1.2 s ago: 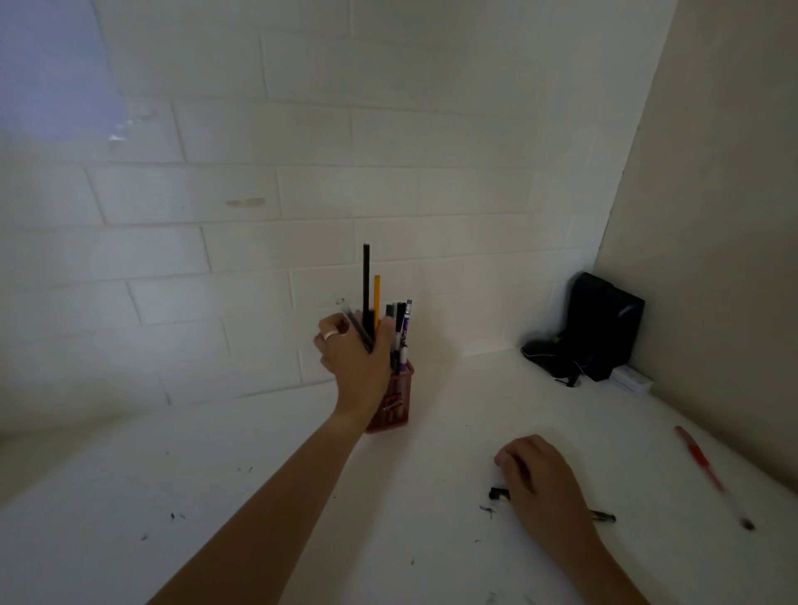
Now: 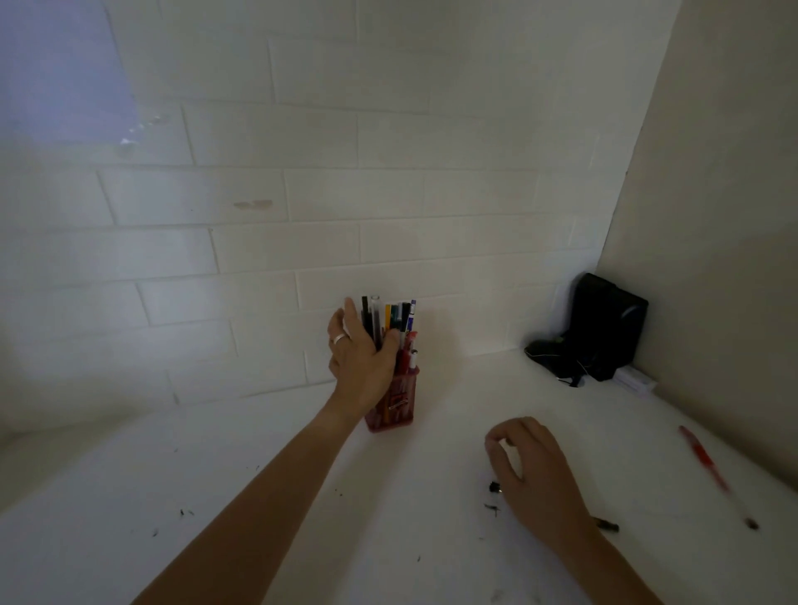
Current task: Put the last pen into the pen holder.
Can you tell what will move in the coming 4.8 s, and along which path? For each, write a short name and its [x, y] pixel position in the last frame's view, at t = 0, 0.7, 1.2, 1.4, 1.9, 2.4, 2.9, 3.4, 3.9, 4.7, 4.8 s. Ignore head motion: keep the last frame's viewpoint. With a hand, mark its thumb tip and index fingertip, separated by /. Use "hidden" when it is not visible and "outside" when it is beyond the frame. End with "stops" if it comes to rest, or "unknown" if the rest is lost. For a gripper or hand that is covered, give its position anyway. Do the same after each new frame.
black pen with gold accents: [555, 508] [555, 508] [555, 508] [555, 508] [555, 508] [525, 487] [416, 326] [382, 358] hidden hidden hidden
clear pen: [378, 327] [388, 349] [403, 352] [387, 355] [393, 362] [393, 362] hidden hidden hidden hidden hidden
left hand: [394, 328]/[346, 299] [395, 341]/[346, 309] [390, 390]/[365, 343] [389, 385]/[366, 341] [384, 393]/[382, 354] [399, 397]/[373, 352] [387, 399]/[377, 360] [388, 393]/[380, 363] [388, 397]/[364, 359] [525, 431]/[548, 417] [535, 437]/[559, 427]
right hand: [494, 442]/[487, 446] [422, 341]/[419, 341] [403, 339]/[407, 322] [388, 357]/[391, 322] [479, 416]/[492, 424] [496, 466]/[499, 470] [437, 312]/[451, 290] [392, 354]/[389, 338] [412, 377]/[405, 336] [742, 518]/[767, 521] [731, 499]/[758, 504]

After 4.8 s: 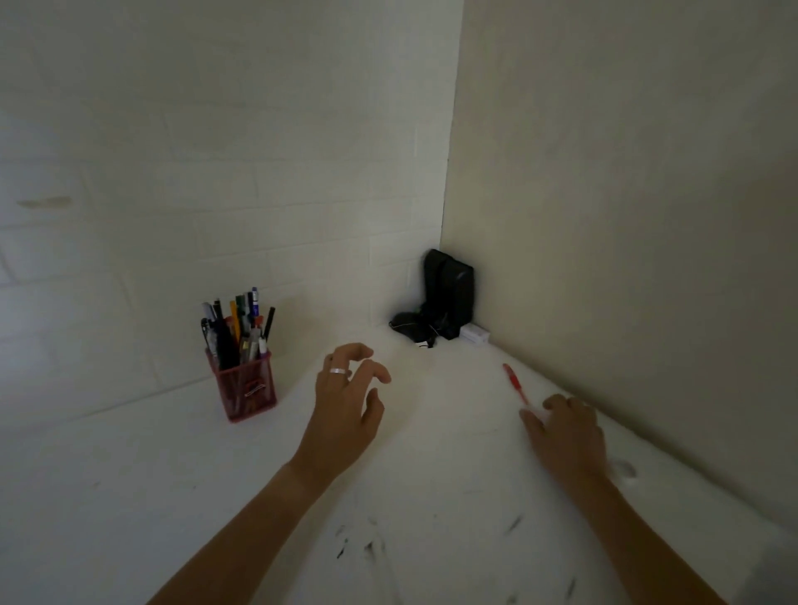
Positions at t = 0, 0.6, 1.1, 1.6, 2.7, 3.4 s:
red gel pen: [527, 403] [377, 389] [213, 319] [240, 342] hidden hidden
left hand: [370, 392]/[386, 379] [359, 381]/[366, 387] [199, 307]/[207, 309] [232, 344]/[227, 339] [281, 335]/[197, 280] [275, 346]/[242, 315]
right hand: [526, 410]/[546, 409] [391, 404]/[391, 404] [318, 388]/[310, 390] [326, 398]/[315, 398] [324, 403]/[311, 402] [321, 408]/[308, 409]

